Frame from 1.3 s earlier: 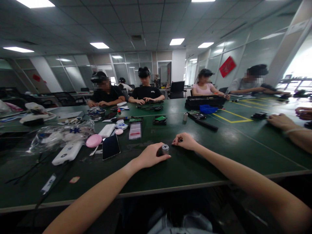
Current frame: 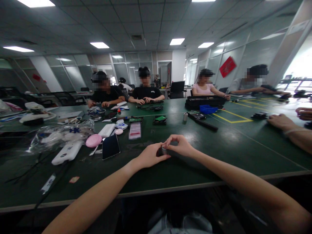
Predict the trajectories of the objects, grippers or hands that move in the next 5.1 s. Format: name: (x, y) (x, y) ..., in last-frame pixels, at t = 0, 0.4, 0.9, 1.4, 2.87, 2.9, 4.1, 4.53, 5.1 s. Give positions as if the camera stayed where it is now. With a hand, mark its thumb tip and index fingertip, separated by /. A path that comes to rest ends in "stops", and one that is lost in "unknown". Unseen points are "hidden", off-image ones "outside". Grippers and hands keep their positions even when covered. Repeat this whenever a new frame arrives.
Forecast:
right hand: (165, 147)/(167, 147) (165, 148)/(167, 145) (171, 141)/(172, 138) (173, 145)/(172, 142) (166, 147)/(165, 146) (166, 147)/(165, 146) (171, 148)/(169, 142) (168, 144)/(168, 138) (166, 145)/(167, 142)

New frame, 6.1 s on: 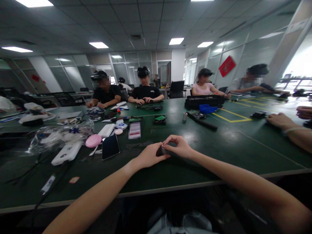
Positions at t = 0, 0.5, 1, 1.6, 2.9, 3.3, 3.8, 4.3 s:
right hand: (164, 147)/(165, 145) (165, 146)/(164, 144) (165, 147)/(164, 143) (165, 145)/(166, 141) (173, 144)/(170, 142) (169, 141)/(168, 137) (168, 146)/(167, 142) (167, 146)/(165, 143)

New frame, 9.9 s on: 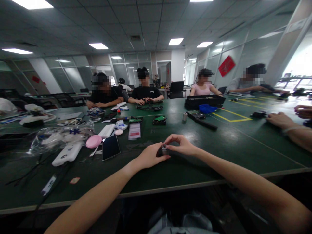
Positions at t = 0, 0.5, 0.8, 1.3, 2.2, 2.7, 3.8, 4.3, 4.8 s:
right hand: (167, 148)/(165, 144) (166, 147)/(165, 145) (167, 141)/(168, 141) (170, 148)/(168, 144) (172, 146)/(170, 143) (168, 143)/(168, 139) (166, 145)/(165, 144) (167, 145)/(166, 145) (167, 146)/(166, 146)

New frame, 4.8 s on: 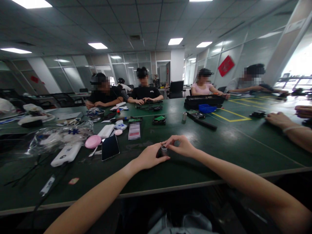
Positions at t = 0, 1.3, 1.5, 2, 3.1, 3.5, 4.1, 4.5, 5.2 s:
right hand: (167, 146)/(165, 146) (167, 148)/(166, 148) (168, 148)/(166, 148) (167, 148)/(165, 148) (171, 143)/(171, 140) (172, 148)/(170, 143) (169, 141)/(169, 141) (164, 146)/(162, 145) (163, 147)/(162, 147)

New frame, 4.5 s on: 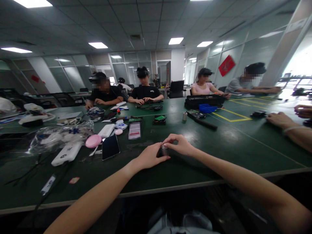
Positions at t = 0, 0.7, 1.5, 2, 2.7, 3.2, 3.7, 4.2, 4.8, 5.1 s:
right hand: (164, 146)/(163, 145) (164, 147)/(162, 146) (173, 144)/(172, 143) (173, 146)/(173, 144) (165, 143)/(164, 143) (165, 145)/(164, 145) (165, 148)/(165, 146) (166, 141)/(165, 141) (170, 148)/(170, 145) (169, 144)/(169, 144)

